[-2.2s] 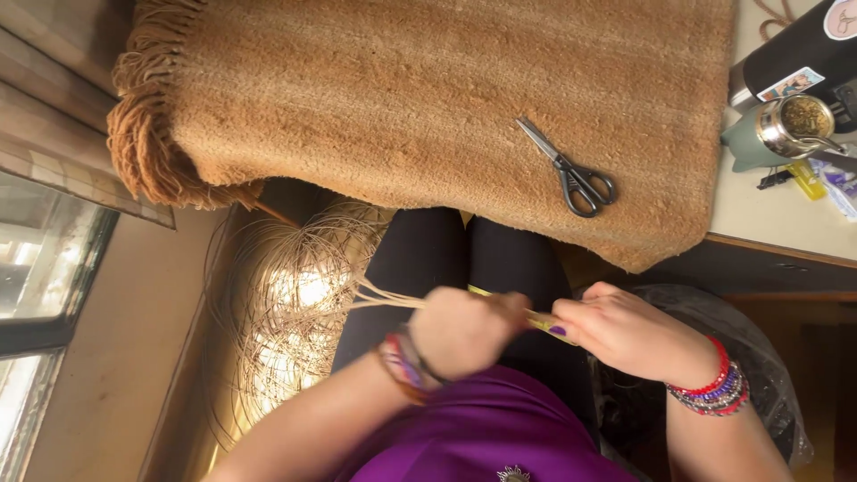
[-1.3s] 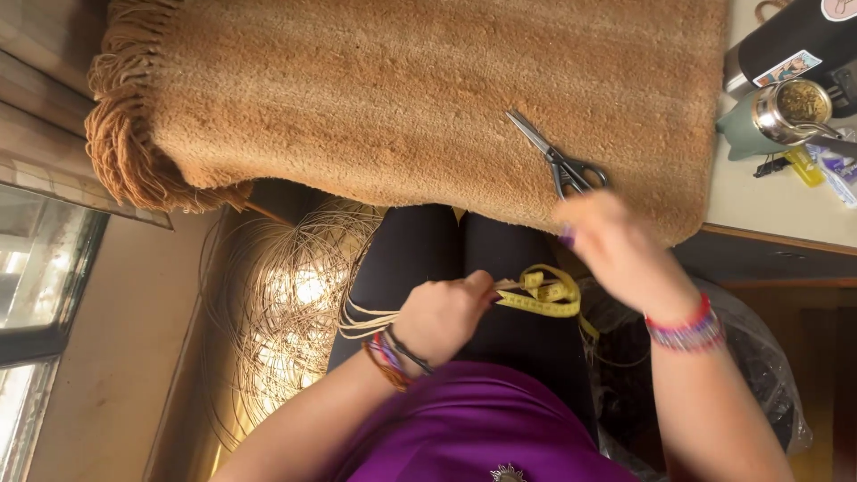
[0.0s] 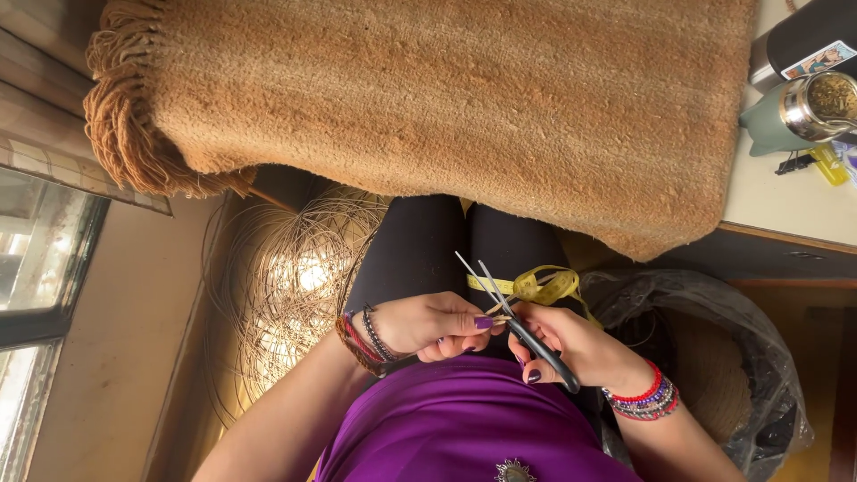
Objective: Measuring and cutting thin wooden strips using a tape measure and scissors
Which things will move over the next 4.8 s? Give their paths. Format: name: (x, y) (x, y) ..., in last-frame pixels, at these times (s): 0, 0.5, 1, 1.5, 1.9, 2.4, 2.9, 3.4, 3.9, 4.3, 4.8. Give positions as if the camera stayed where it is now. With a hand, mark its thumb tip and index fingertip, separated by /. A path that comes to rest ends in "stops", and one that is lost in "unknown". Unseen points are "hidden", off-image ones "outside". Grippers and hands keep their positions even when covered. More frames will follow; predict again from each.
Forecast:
black-handled scissors: (517, 327) (520, 326) (549, 212) (568, 132) stops
yellow tape measure: (538, 285) (538, 285) (538, 285) (538, 285) (538, 285) (538, 285) (548, 312) (530, 293) (506, 267) (508, 265) (514, 309)
folded bunch of thin wooden strips: (493, 319) (497, 314) (482, 259) (483, 262) (475, 259) hidden hidden hidden hidden hidden hidden
long thin wooden strip: hidden hidden hidden hidden (549, 282) (536, 280) (535, 279) (582, 264) (550, 266) (573, 266) (540, 257)
left hand: (495, 322)/(469, 351) (498, 324)/(481, 352) (487, 264)/(482, 299) (484, 268)/(476, 305) (478, 268)/(469, 306) (442, 271)/(445, 236) (496, 284)/(499, 286) (470, 279)/(473, 260) (433, 259)/(445, 254) (401, 255)/(420, 218) (477, 295)/(489, 265)
right hand: (514, 379)/(506, 342) (516, 366)/(521, 353) (560, 262)/(548, 230) (595, 269)/(576, 263) (553, 280)/(552, 274) (542, 281)/(534, 276) (581, 286)/(573, 279) (610, 279)/(600, 288) (578, 284)/(565, 285) (614, 285)/(607, 292) (570, 280)/(552, 291)

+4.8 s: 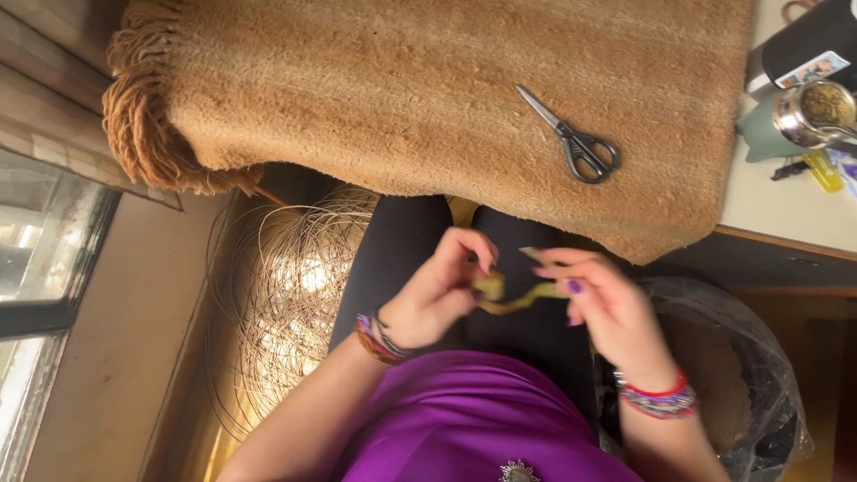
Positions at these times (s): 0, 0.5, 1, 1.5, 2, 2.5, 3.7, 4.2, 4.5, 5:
yellow tape measure: (514, 303) (528, 301) (498, 318) (500, 290) (493, 296) (459, 277) (473, 324) (519, 317) (507, 325) (568, 352)
long thin wooden strip: (541, 257) (596, 262) (478, 276) (504, 275) (484, 288) (456, 272) (473, 324) (519, 312) (511, 314) (568, 340)
left hand: (478, 293)/(490, 264) (434, 307)/(447, 283) (486, 310)/(487, 331) (440, 276)/(449, 265) (471, 283)/(466, 279) (320, 220)/(315, 226) (360, 294)/(362, 270) (441, 301)/(426, 309) (374, 299)/(372, 304) (564, 343)/(555, 345)
right hand: (570, 280)/(552, 291) (634, 284)/(630, 285) (518, 298)/(504, 292) (547, 289)/(536, 294) (518, 309)/(517, 312) (581, 326)/(569, 335) (607, 345)/(591, 341) (607, 326)/(591, 324) (648, 341)/(638, 345) (590, 343)/(578, 344)

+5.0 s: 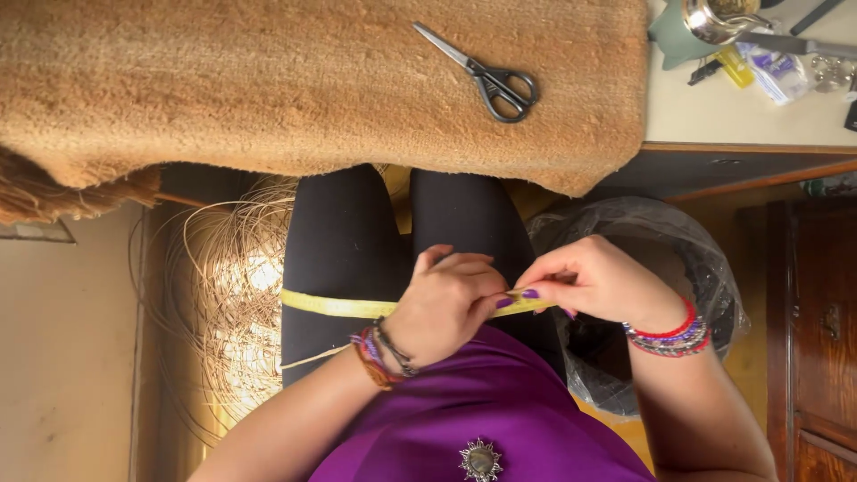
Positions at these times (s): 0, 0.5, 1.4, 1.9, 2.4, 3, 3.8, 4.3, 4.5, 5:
yellow tape measure: (516, 304) (499, 304) (495, 299) (509, 285) (455, 262) (369, 285) (473, 273) stops
long thin wooden strip: (513, 293) (517, 288) (519, 274) (575, 253) (545, 254) (517, 276) (455, 308) (385, 214) (365, 223) (469, 286)
left hand: (509, 298)/(501, 301) (458, 294)/(450, 307) (455, 288)/(447, 292) (418, 239)/(410, 243) (440, 261)/(427, 263) (518, 269)/(504, 288) (450, 252)/(450, 231) (262, 179)/(273, 165) (158, 185)/(155, 169) (407, 308)/(445, 297)
right hand: (534, 291)/(523, 295) (589, 285)/(578, 283) (592, 282)/(576, 275) (735, 301)/(711, 292) (664, 294)/(647, 279) (531, 272)/(520, 276) (453, 256)/(442, 284) (489, 257)/(467, 252) (547, 266)/(526, 275) (504, 289)/(490, 307)

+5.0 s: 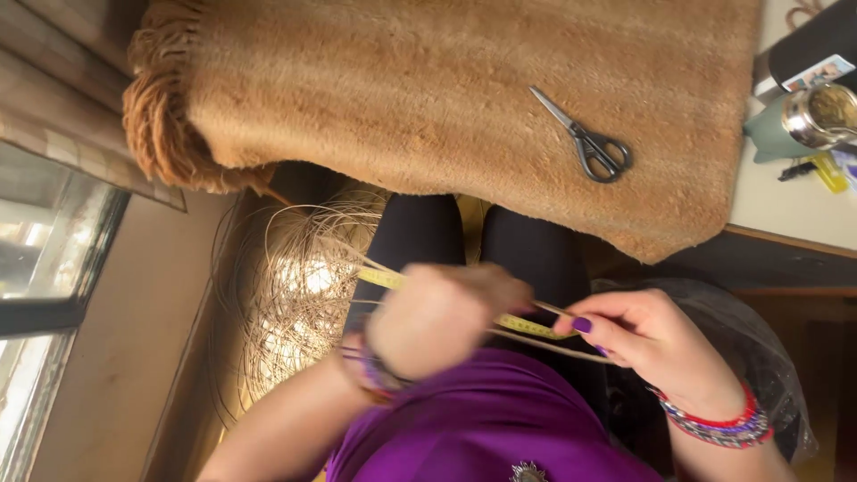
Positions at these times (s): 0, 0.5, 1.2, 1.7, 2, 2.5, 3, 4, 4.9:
yellow tape measure: (516, 323) (516, 323) (516, 323) (516, 323) (516, 323) (516, 323) (516, 323) (425, 296) (545, 308)
long thin wooden strip: (546, 308) (552, 309) (535, 288) (477, 272) (470, 253) (424, 249) (395, 229) (444, 259) (485, 243)
left hand: (492, 311)/(529, 309) (545, 346)/(557, 269) (536, 307)/(538, 265) (475, 301)/(479, 229) (446, 263)/(448, 260) (391, 255)/(398, 252) (393, 275)/(388, 259) (546, 336)/(544, 326) (484, 303)/(482, 292)
right hand: (575, 320)/(557, 336) (584, 324)/(566, 328) (535, 296)/(524, 296) (498, 278)/(492, 282) (491, 243)/(480, 255) (454, 247)/(445, 252) (443, 238)/(437, 239) (545, 298)/(531, 294) (575, 291)/(566, 288)

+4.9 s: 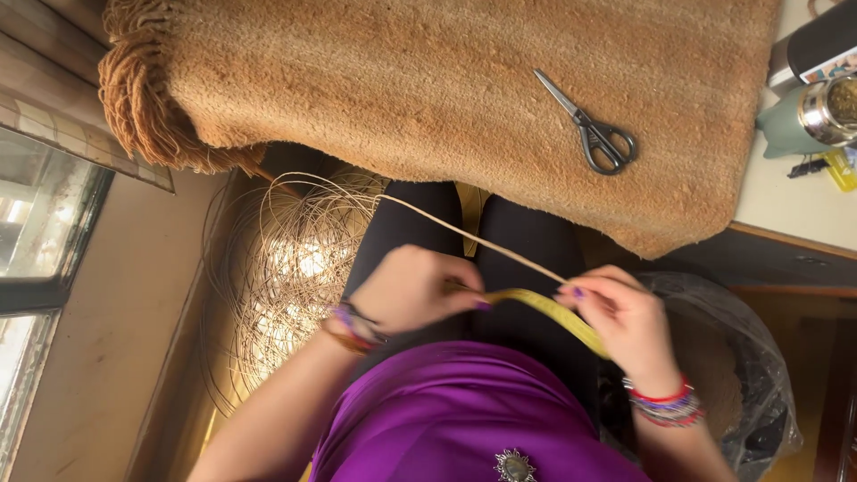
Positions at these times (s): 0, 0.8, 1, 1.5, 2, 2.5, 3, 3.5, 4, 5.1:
black-handled scissors: (585, 122) (585, 122) (585, 122) (585, 122) (585, 122) (585, 122) (585, 122) (585, 122) (585, 122) (571, 225)
yellow tape measure: (542, 304) (525, 293) (515, 299) (522, 285) (531, 286) (543, 288) (545, 287) (558, 284) (550, 294) (543, 260)
long thin wooden strip: (482, 242) (452, 256) (451, 263) (515, 271) (527, 280) (541, 279) (540, 280) (547, 281) (443, 285) (489, 233)
left hand: (479, 306)/(477, 294) (525, 300)/(519, 292) (520, 288)/(520, 294) (439, 237)/(441, 240) (505, 265)/(511, 243) (492, 268)/(493, 265) (475, 258)/(471, 259) (469, 253)/(465, 253) (535, 295)/(530, 295) (467, 246)/(472, 255)
right hand: (573, 295)/(564, 292) (529, 285)/(515, 275) (523, 284)/(506, 272) (598, 312)/(590, 314) (575, 304)/(567, 298) (592, 297)/(582, 292) (615, 312)/(607, 305) (626, 317)/(619, 313) (552, 302)/(548, 297) (567, 266)/(566, 246)

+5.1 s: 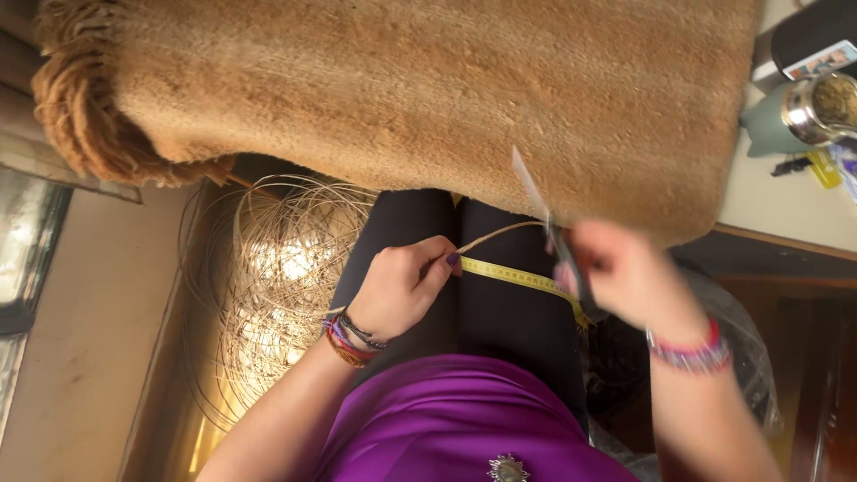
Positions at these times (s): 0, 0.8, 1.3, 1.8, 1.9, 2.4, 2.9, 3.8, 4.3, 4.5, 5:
black-handled scissors: (556, 236) (497, 318) (532, 210) (555, 158) stops
long thin wooden strip: (471, 245) (484, 291) (465, 269) (479, 249) (481, 240) (506, 269) (475, 259) (539, 317) (506, 290) (544, 319) (530, 314)
left hand: (449, 259)/(455, 268) (467, 306)/(462, 332) (458, 285)/(458, 310) (475, 271)/(481, 274) (483, 255)/(492, 247) (514, 273)/(516, 267) (357, 201)/(357, 200) (536, 358)/(533, 277) (436, 316)/(431, 243) (555, 331)/(547, 297) (540, 348)/(533, 281)
right hand: (553, 275)/(552, 253) (488, 361)/(488, 338) (535, 259)/(550, 208) (542, 260)/(525, 281) (544, 264)/(520, 272) (508, 292)/(491, 319) (621, 311)/(603, 309) (568, 327)/(559, 324) (630, 313)/(609, 313) (560, 321)/(555, 319) (545, 317)/(537, 323)

